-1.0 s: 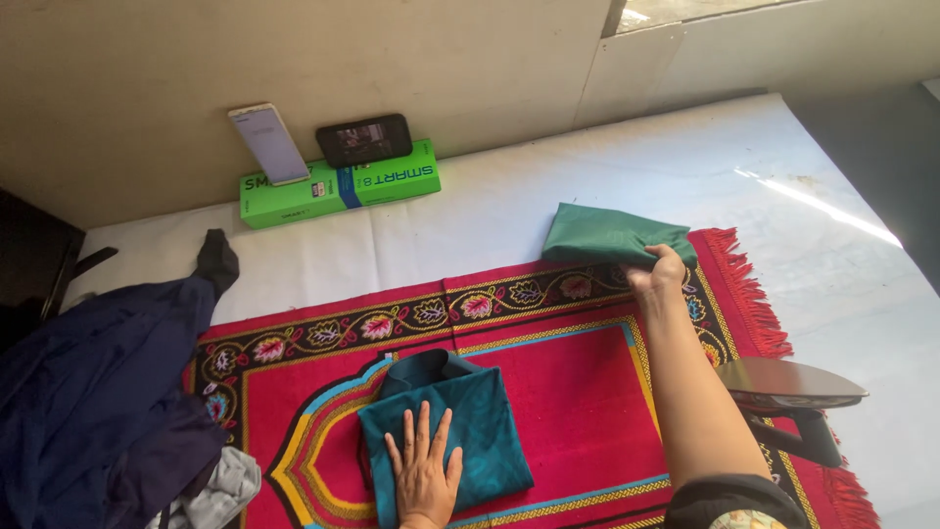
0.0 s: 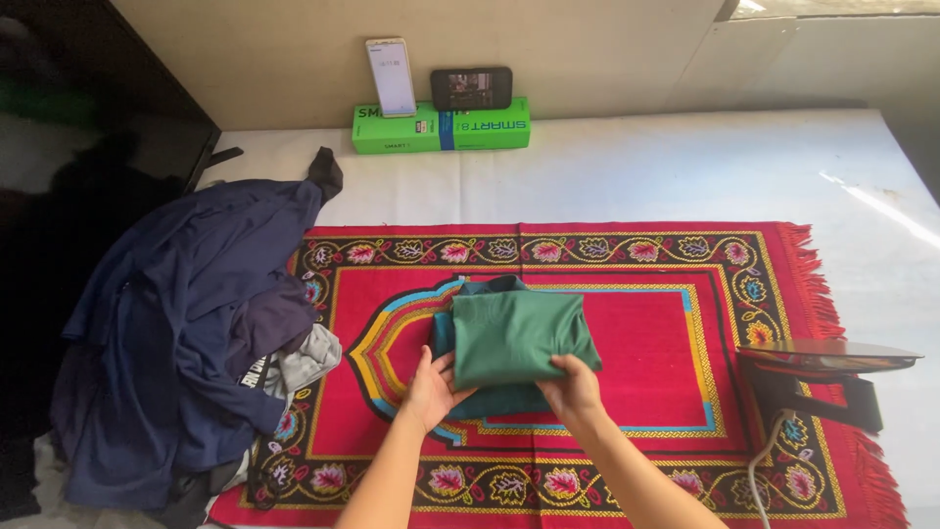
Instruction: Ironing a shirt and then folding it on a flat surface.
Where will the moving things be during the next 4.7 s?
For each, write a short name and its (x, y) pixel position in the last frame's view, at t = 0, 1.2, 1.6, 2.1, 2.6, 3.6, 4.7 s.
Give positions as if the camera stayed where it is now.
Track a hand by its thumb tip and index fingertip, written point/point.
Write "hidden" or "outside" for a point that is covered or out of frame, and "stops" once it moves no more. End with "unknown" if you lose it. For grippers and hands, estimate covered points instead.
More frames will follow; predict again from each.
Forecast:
folded green garment: (521, 336) (498, 368) (497, 366) (498, 362) (498, 362) (506, 346) (688, 169)
folded dark teal collared shirt: (477, 294) (477, 294) (477, 294) (477, 294) (477, 294) (501, 281) (700, 112)
left hand: (425, 345)/(462, 349) (443, 389)/(435, 376) (445, 362)/(422, 342) (510, 372)/(501, 336) (476, 359)/(452, 329) (464, 344)/(449, 335) (518, 335)/(521, 309)
right hand: (558, 355)/(547, 346) (562, 380)/(566, 364) (556, 354)/(566, 348) (513, 364)/(525, 328) (523, 359)/(540, 323) (546, 325)/(556, 291) (731, 159)/(748, 117)

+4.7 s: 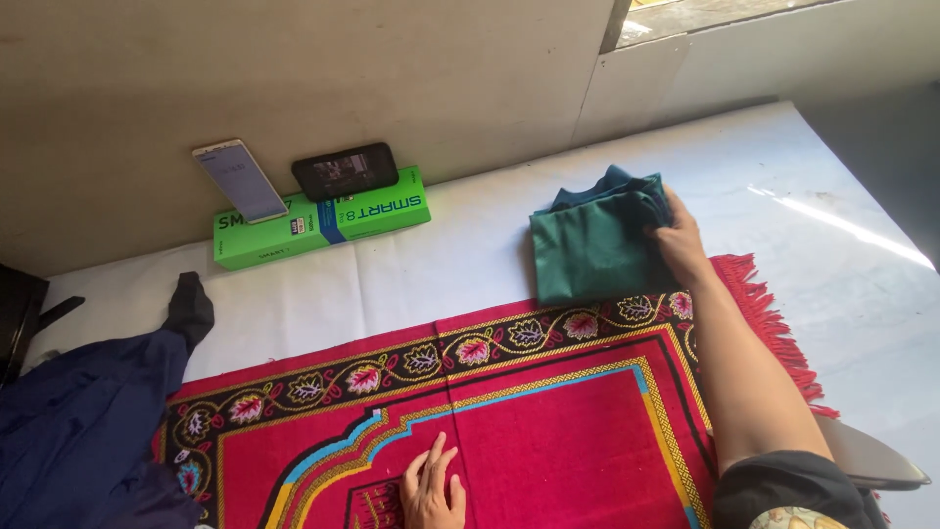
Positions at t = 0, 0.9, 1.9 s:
folded green garment: (602, 247) (616, 231) (611, 244)
right hand: (646, 229)/(654, 180) (661, 258)/(706, 237) (531, 380)/(542, 344)

